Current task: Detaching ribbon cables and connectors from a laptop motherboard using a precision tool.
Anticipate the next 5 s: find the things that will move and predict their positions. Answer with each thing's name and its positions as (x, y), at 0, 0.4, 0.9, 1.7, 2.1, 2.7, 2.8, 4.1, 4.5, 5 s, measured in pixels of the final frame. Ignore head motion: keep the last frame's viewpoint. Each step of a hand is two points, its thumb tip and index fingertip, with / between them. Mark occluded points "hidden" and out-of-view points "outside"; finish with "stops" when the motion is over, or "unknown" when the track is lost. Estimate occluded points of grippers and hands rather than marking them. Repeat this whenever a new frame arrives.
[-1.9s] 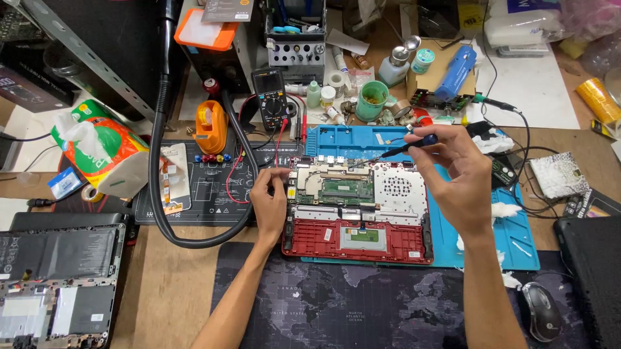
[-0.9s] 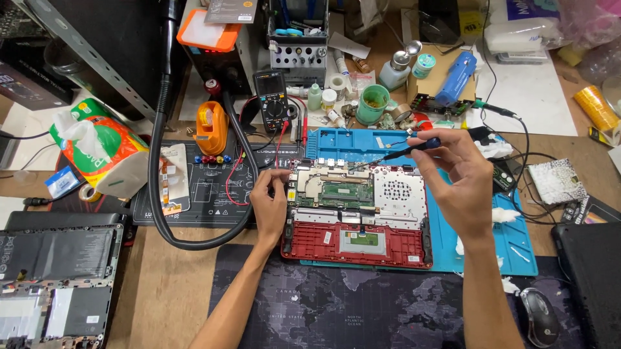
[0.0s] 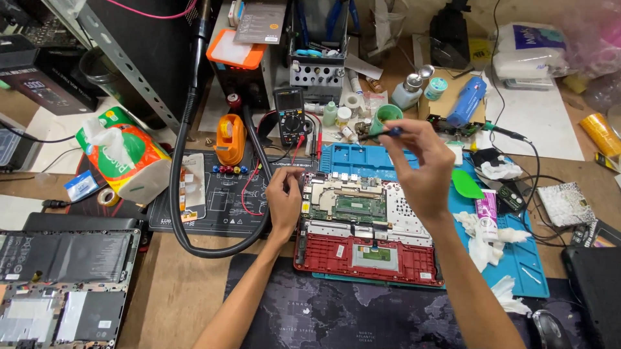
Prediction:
blue-handled precision screwdriver: (382, 134) (316, 80) hidden hidden hidden hidden hidden hidden hidden hidden
dark metal tweezers: hidden hidden hidden hidden (390, 114) (416, 194) (414, 192) (479, 291) (473, 293) (474, 293)
black and silver computer mouse: (550, 331) (550, 331) (550, 331) (550, 331) (550, 331) (550, 331) (550, 331) (557, 343) (553, 343) (552, 341)
left hand: (290, 176)/(306, 172) (292, 168)/(305, 163) (293, 167)/(306, 163) (296, 168)/(307, 162) (297, 165)/(310, 164) (303, 168)/(317, 167) (308, 171)/(322, 170) (493, 289)/(478, 304) (489, 284)/(488, 298) (489, 281)/(490, 296)
right hand: (382, 137)/(386, 123) (315, 83)/(307, 77) (300, 79)/(297, 75) (330, 74)/(335, 73) (390, 103)/(391, 104) (413, 196)/(410, 186) (414, 197)/(407, 187) (540, 345)/(548, 327) (534, 344)/(544, 328) (531, 341)/(543, 325)

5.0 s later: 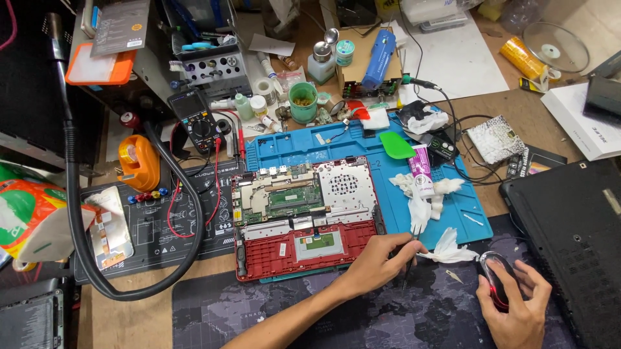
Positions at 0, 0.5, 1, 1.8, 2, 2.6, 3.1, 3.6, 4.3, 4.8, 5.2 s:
dark metal tweezers: (409, 260) (411, 261) (412, 260) (400, 255) (382, 231) (339, 173) (337, 177) (336, 176) (337, 169) (333, 162) (337, 163)
left hand: (419, 245)/(426, 258) (421, 244)/(427, 257) (420, 244)/(428, 256) (404, 232)/(413, 241) (382, 221)/(391, 221) (304, 186)/(313, 179) (300, 178)/(307, 174) (300, 178)/(308, 174) (304, 181)/(310, 177) stops
right hand: (483, 282)/(490, 265) (484, 282)/(490, 265) (484, 281)/(490, 266) (443, 264)/(451, 246) (388, 247)/(394, 217) (338, 177)/(336, 166) (342, 179)/(335, 175) (338, 181)/(333, 179) (349, 172)/(342, 169) (336, 165)/(329, 161) (342, 162)/(337, 158)

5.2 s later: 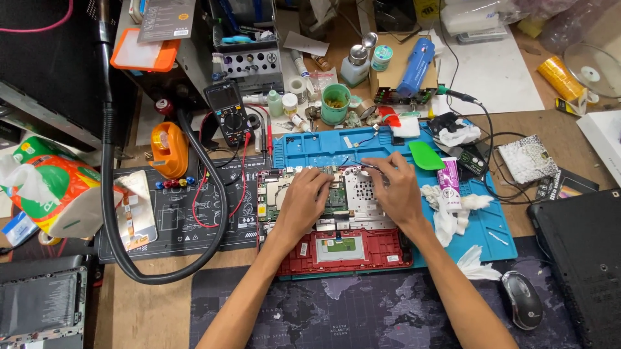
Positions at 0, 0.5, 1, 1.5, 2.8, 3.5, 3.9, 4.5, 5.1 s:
dark metal tweezers: (363, 168) (373, 167) (370, 165) (365, 166) (382, 155) (396, 151) (413, 141) (391, 182) (364, 205)
thin black wire: hidden hidden (342, 166) (348, 161) (365, 150) (370, 145) (387, 141) (356, 160) (356, 160)
left hand: (330, 183)/(335, 181) (329, 183)/(335, 181) (328, 182)/(335, 181) (336, 169)/(337, 165) (348, 153)/(347, 155) (359, 158)/(358, 162) (383, 157)/(381, 160) (336, 138)/(339, 147) (332, 226)/(333, 217)
right hand: (369, 167)/(363, 162) (378, 168)/(373, 164) (377, 170)/(372, 165) (373, 168)/(365, 162) (383, 162)/(378, 152) (397, 153)/(389, 145) (415, 144)/(411, 135) (384, 187)/(377, 176) (349, 207)/(352, 197)

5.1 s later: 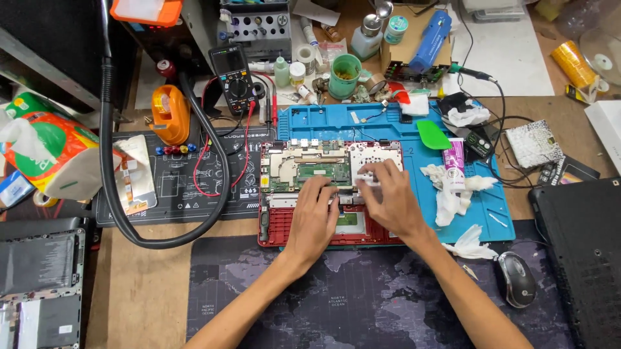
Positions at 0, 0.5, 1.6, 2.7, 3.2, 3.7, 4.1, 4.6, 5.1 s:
dark metal tweezers: (369, 181) (362, 200) (358, 200) (378, 190) (375, 192) (368, 191) (361, 196) (377, 186) (349, 189)
left hand: (336, 200)/(338, 192) (335, 204)/(338, 192) (334, 204)/(338, 192) (351, 223)/(342, 202) (351, 222)/(344, 201) (349, 223)/(346, 201) (349, 222)/(347, 203) (325, 207)/(327, 195) (317, 187)/(315, 185)
right hand: (354, 183)/(357, 172) (358, 199)/(357, 192) (357, 197)/(359, 191) (384, 196)/(381, 186) (384, 196)/(382, 187) (375, 197)/(374, 189) (371, 197)/(368, 195) (390, 190)/(387, 184) (360, 195)/(354, 188)

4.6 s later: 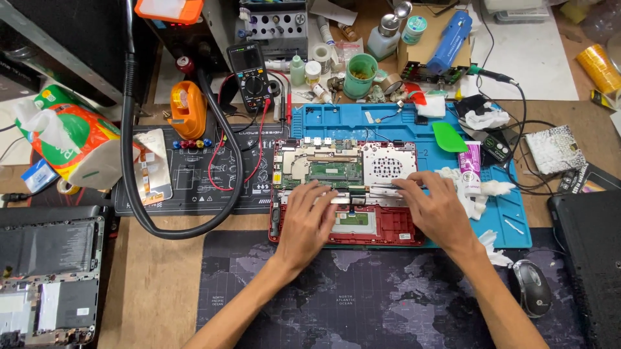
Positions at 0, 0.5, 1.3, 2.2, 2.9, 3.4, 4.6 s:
dark metal tweezers: (388, 187) (360, 189) (348, 186) (383, 208) (376, 208) (367, 209) (394, 182)
short black and silver ribbon cable: (342, 198) (342, 198) (342, 198) hidden hidden hidden (367, 182)
left hand: (335, 206)/(338, 194) (328, 186)/(326, 184) (319, 194)/(322, 188) (353, 217)/(349, 211) (349, 218)/(345, 215) (347, 211)/(346, 200) (357, 207)/(337, 156)
right hand: (402, 192)/(399, 185) (371, 196)/(365, 189) (370, 196)/(353, 189) (389, 211)/(383, 206) (384, 211)/(377, 205) (380, 210)/(373, 206) (400, 184)/(394, 181)

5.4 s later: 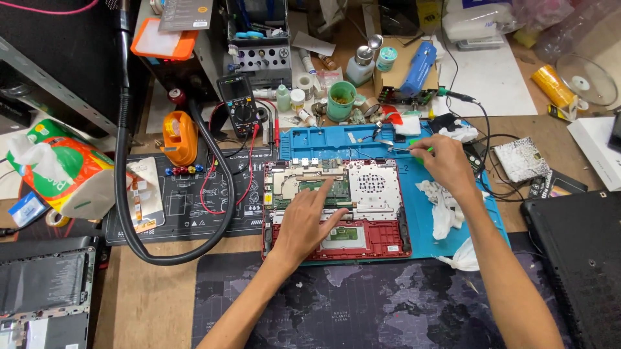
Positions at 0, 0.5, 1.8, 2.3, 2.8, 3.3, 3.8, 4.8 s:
dark metal tweezers: (409, 149) (405, 140) (382, 167) (281, 212) stops
left hand: (347, 211)/(332, 181) (344, 209)/(332, 184) (258, 197)/(266, 195) (269, 215)/(270, 211) stops
right hand: (414, 148)/(410, 145) (413, 142)/(408, 141) (379, 172)/(379, 160) (287, 219)/(280, 212) stops

